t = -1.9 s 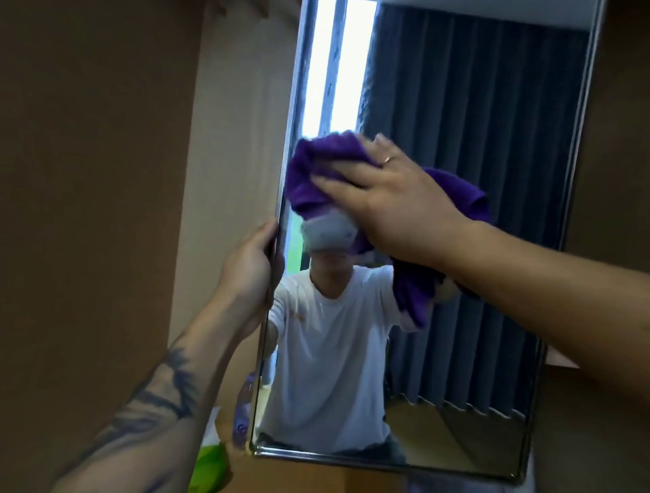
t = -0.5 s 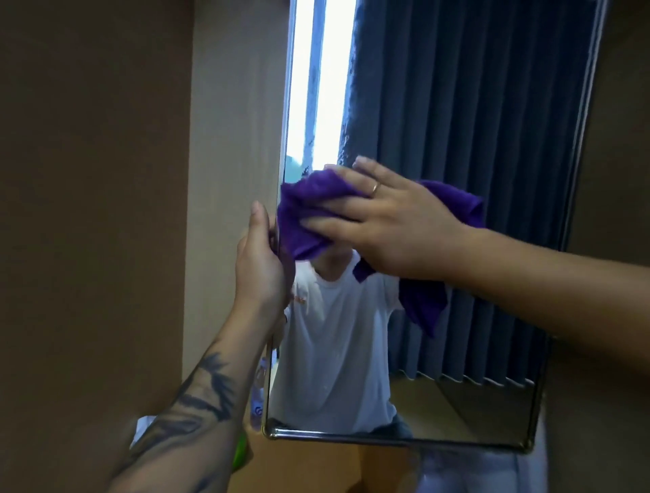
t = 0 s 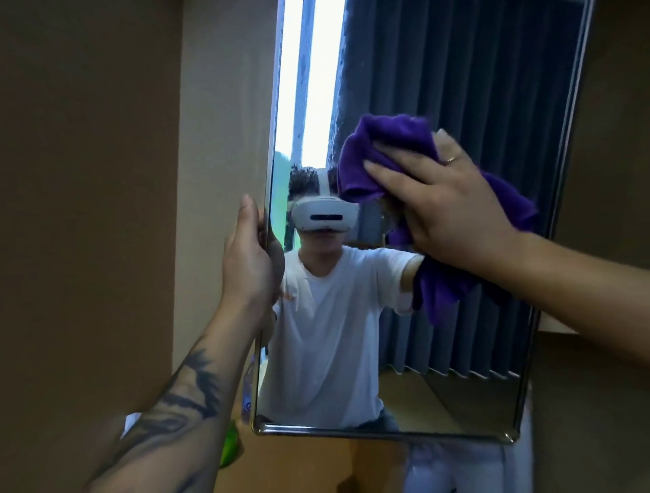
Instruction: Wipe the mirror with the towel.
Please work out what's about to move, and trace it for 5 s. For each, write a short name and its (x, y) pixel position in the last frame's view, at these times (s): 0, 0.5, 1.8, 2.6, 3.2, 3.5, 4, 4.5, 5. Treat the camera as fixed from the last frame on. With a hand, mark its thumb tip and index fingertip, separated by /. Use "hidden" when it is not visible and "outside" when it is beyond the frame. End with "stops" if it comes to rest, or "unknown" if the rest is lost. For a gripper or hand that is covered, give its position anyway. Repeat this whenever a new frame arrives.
purple towel: (396, 161) (386, 239) (452, 262) (552, 269) (513, 323) (513, 343) (499, 333) (463, 330) (414, 341)
left hand: (252, 196)/(281, 232) (254, 192)/(285, 218) (270, 197)/(290, 227) (261, 199)/(272, 225) (256, 198)/(276, 219) (266, 197)/(286, 229) (268, 198)/(283, 213) (270, 198)/(277, 223) (269, 199)/(280, 235)
right hand: (386, 193)/(378, 159) (414, 262)/(367, 237) (464, 285)/(431, 262) (557, 286)/(528, 250) (529, 344)/(494, 303) (506, 331)/(484, 283) (501, 314)/(480, 271) (459, 322)/(444, 279) (418, 353)/(391, 319)

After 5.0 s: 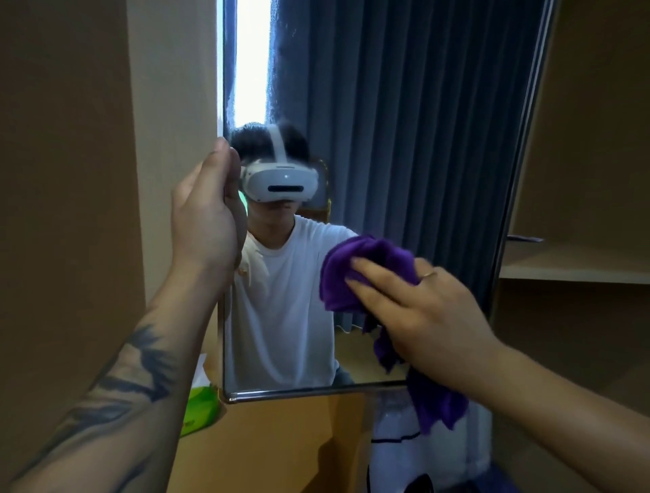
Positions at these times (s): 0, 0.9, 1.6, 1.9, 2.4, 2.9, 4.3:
purple towel: (381, 290) (381, 216) (347, 217) (319, 200) (285, 254) (287, 250) (272, 305)
left hand: (223, 141)/(236, 178) (230, 146)/(253, 177) (224, 146)/(259, 166) (224, 147)/(257, 163) (202, 143)/(261, 169) (198, 138)/(258, 156) (225, 156)/(260, 177)
right hand: (384, 301)/(359, 269) (380, 222)/(368, 176) (347, 226)/(331, 184) (321, 217)/(307, 182) (293, 269)/(269, 241) (302, 263)/(279, 239) (279, 312)/(260, 295)

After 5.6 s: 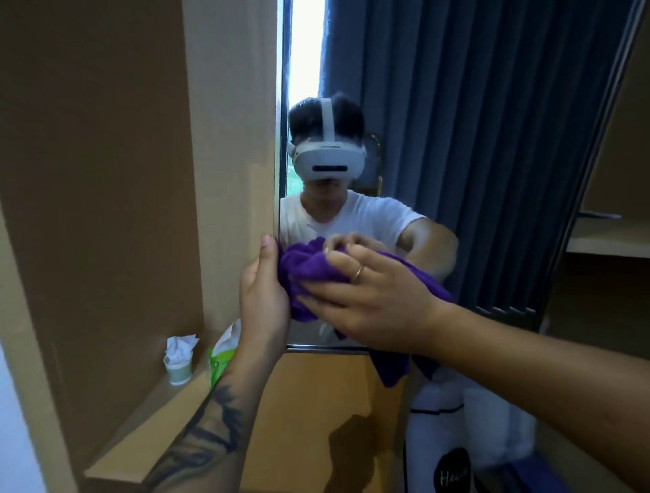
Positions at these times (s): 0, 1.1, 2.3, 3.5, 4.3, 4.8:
purple towel: (325, 276) (437, 269) (472, 297) (521, 324) (458, 361) (456, 370)
left hand: (266, 233)/(303, 252) (269, 231)/(290, 274) (266, 238)/(287, 262) (265, 238)/(291, 264) (267, 238)/(296, 278) (269, 239)/(304, 279)
right hand: (323, 293)/(303, 283) (428, 279)/(405, 271) (465, 317)/(449, 285) (515, 336)/(516, 289) (455, 374)/(459, 330) (461, 367)/(478, 322)

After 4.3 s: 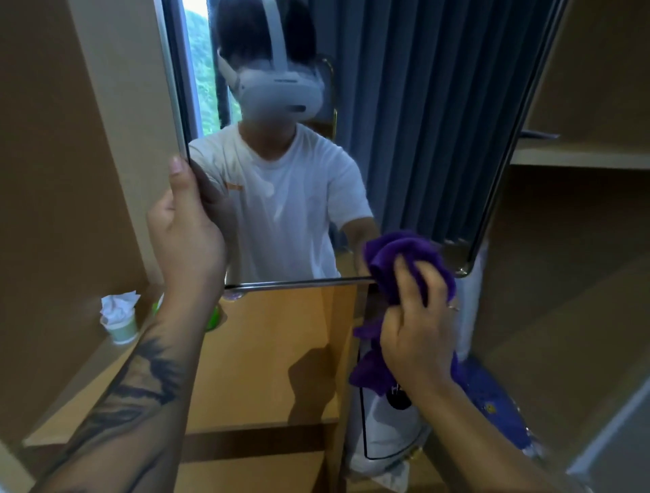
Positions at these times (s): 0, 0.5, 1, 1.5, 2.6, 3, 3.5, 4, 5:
purple towel: (404, 285) (402, 293) (432, 242) (370, 282) (308, 247) (413, 248) (249, 251) (256, 279) (364, 241)
left hand: (174, 160)/(218, 207) (176, 161)/(226, 208) (174, 160)/(221, 206) (178, 162)/(222, 210) (184, 161)/(217, 203) (184, 168)/(207, 202) (189, 164)/(228, 199) (187, 169)/(222, 174) (171, 166)/(220, 206)
right hand: (401, 298)/(406, 255) (407, 290)/(424, 244) (423, 251)/(454, 222) (381, 279)/(375, 247) (289, 264)/(289, 223) (408, 259)/(406, 220) (231, 273)/(218, 226) (252, 300)/(233, 281) (361, 241)/(358, 216)

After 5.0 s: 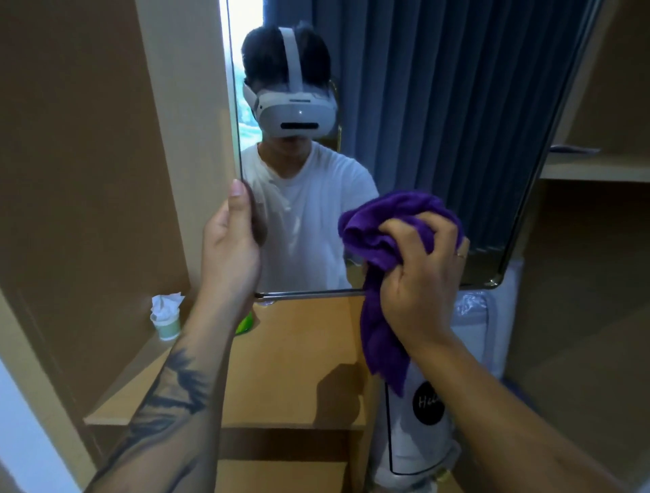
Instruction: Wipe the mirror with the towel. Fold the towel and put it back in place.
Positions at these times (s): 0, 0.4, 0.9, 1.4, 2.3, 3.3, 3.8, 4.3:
purple towel: (396, 249) (425, 266) (473, 269) (501, 227) (386, 287) (301, 282) (314, 306) (311, 312)
left hand: (234, 180)/(269, 214) (235, 181)/(267, 217) (231, 176)/(270, 220) (230, 177)/(261, 222) (231, 177)/(259, 222) (235, 181)/(256, 191) unknown
right hand: (393, 248)/(390, 225) (413, 260)/(419, 240) (470, 265)/(474, 241) (498, 230)/(499, 203) (365, 287)/(377, 267) (282, 297)/(272, 274) (308, 314)/(301, 293) (314, 328)/(299, 300)

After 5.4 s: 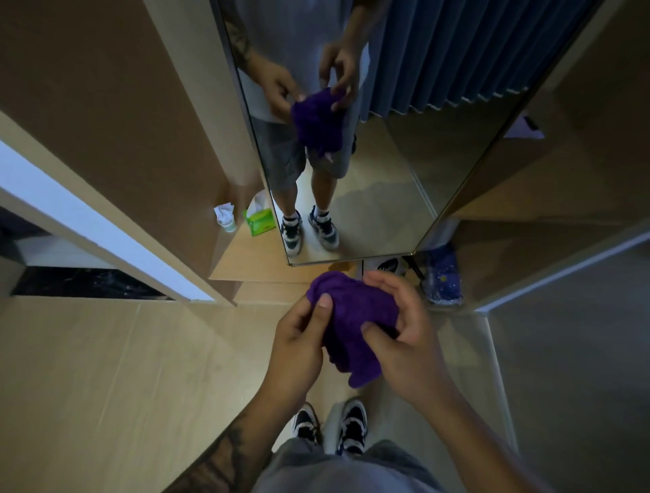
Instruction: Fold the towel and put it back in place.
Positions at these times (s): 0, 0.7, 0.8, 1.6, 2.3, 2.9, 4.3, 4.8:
purple towel: (352, 323) (355, 345) (359, 345) (355, 350) (373, 384) (369, 365) (387, 376) (412, 359)
left hand: (326, 297)/(339, 283) (329, 297)/(338, 274) (331, 299)/(337, 277) (293, 303)/(288, 304) (348, 365)/(368, 399) (335, 305)/(348, 309) (362, 357)/(376, 369) (356, 354)/(374, 349)
right hand: (364, 327)/(367, 277) (374, 327)/(365, 317) (382, 317)/(377, 312) (427, 309)/(406, 331) (382, 321)/(376, 319) (392, 349)/(394, 354) (431, 298)/(399, 287) (464, 319)/(452, 272)

